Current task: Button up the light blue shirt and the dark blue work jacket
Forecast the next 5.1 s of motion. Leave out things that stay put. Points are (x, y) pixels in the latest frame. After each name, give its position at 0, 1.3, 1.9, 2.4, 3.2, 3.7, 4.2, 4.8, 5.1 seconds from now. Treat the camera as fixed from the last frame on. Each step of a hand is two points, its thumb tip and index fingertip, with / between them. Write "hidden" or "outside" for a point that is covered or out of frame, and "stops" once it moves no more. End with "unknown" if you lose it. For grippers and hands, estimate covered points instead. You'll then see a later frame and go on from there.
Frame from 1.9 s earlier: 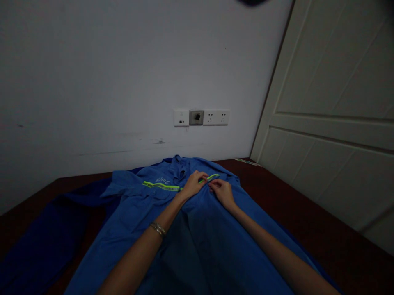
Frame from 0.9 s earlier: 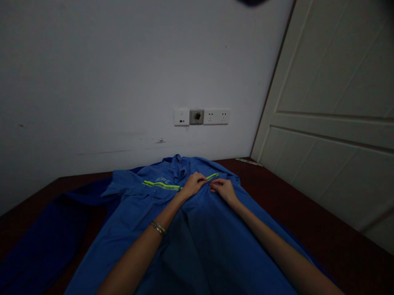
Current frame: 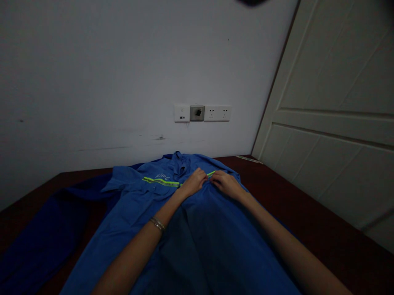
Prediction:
right hand: (214, 182)/(210, 183) (211, 183)/(210, 185) (211, 180)/(210, 181) (212, 180)/(211, 175) (213, 179)/(211, 173) (212, 178)/(213, 174) (212, 179)/(211, 174) (213, 180)/(210, 176) (213, 182)/(211, 180)

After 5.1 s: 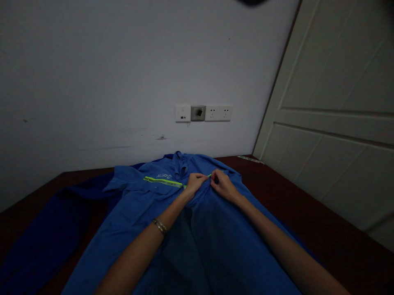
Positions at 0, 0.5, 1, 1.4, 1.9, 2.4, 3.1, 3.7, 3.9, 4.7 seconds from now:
light blue shirt with neon stripe: (194, 206) (194, 206) (194, 206) (194, 206) (193, 206) (193, 206) (194, 206) (195, 208) (188, 211) (181, 225)
left hand: (208, 178)/(209, 179) (207, 178)/(208, 178) (208, 182)/(210, 179) (209, 181)/(209, 177) (207, 179)/(209, 177) (207, 180)/(208, 181) (208, 179)/(209, 179) (210, 175)/(212, 172) (194, 176)/(195, 178) (169, 206)/(170, 210)
right hand: (214, 181)/(212, 180) (212, 180)/(211, 183) (213, 180)/(210, 177) (212, 181)/(212, 180) (211, 179)/(211, 181) (210, 181)/(211, 182) (217, 180)/(212, 178) (216, 184)/(212, 182) (215, 183)/(211, 179) (195, 211)/(193, 211)

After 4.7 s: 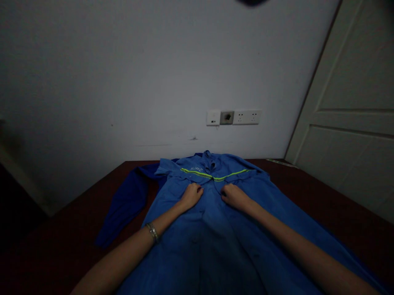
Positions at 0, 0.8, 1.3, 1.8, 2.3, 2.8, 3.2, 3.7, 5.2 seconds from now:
light blue shirt with neon stripe: (213, 205) (216, 205) (217, 207) (217, 207) (217, 208) (217, 209) (217, 209) (217, 212) (216, 214)
left hand: (203, 189)/(203, 193) (212, 187)/(214, 185) (212, 188)/(216, 188) (210, 189)/(211, 188) (213, 190)/(215, 190) (213, 191)/(216, 192) (214, 190)/(215, 191) (213, 190)/(216, 191) (212, 190)/(213, 194)
right hand: (225, 196)/(223, 196) (220, 178)/(217, 179) (218, 181)/(215, 181) (221, 190)/(219, 185) (220, 187)/(218, 184) (219, 187)/(217, 185) (220, 188)/(217, 185) (220, 191)/(217, 187) (218, 191)/(213, 186)

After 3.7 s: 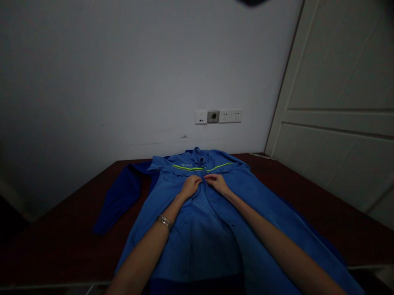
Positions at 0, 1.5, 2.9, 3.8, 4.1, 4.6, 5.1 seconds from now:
light blue shirt with neon stripe: (204, 199) (204, 201) (203, 198) (204, 197) (204, 197) (203, 193) (203, 191)
left hand: (201, 181)/(204, 182) (200, 181)/(201, 185) (203, 180)/(203, 179) (203, 179)/(205, 179) (204, 180)/(205, 180) (205, 173)/(204, 172) (206, 174)/(204, 172)
right hand: (207, 181)/(204, 178) (205, 182)/(201, 177) (210, 172)/(205, 173) (206, 176)/(205, 178) (208, 176)/(206, 178) (206, 168)/(204, 170) (207, 169)/(205, 170)

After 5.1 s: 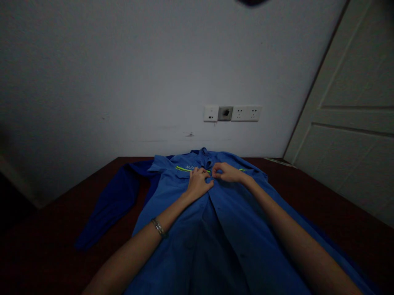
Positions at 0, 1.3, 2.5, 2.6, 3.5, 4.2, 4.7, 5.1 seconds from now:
light blue shirt with neon stripe: (209, 203) (208, 201) (208, 208) (207, 209) (209, 214) (209, 211) stops
left hand: (213, 182)/(212, 180) (209, 183)/(211, 184) (206, 187)/(210, 189) (207, 189)/(211, 187) (201, 212)/(198, 216) (200, 216)/(202, 215) (208, 202)/(207, 200) (207, 201)/(208, 199)
right hand: (215, 176)/(213, 177) (212, 181)/(213, 184) (220, 232)/(222, 230) (222, 236)/(223, 234) (223, 203)/(219, 195) (229, 201)/(224, 191) (221, 203)/(217, 199) (220, 199)/(217, 196)

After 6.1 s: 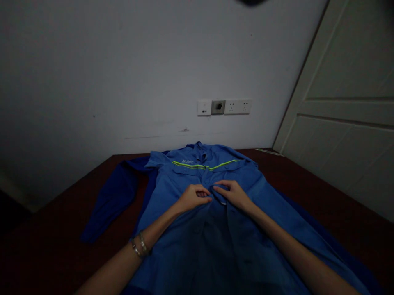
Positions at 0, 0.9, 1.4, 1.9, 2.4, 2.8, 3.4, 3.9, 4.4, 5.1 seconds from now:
left hand: (212, 200)/(211, 197) (210, 196)/(210, 193) (210, 194)/(209, 193) (209, 194)/(211, 192) stops
right hand: (214, 188)/(211, 186) (222, 183)/(217, 175) (218, 190)/(214, 181) (218, 191)/(213, 181) (217, 192)/(212, 182) (221, 191)/(211, 182) (217, 192)/(214, 184) (213, 194)/(211, 185) (217, 187)/(214, 186) (213, 192)/(213, 193)

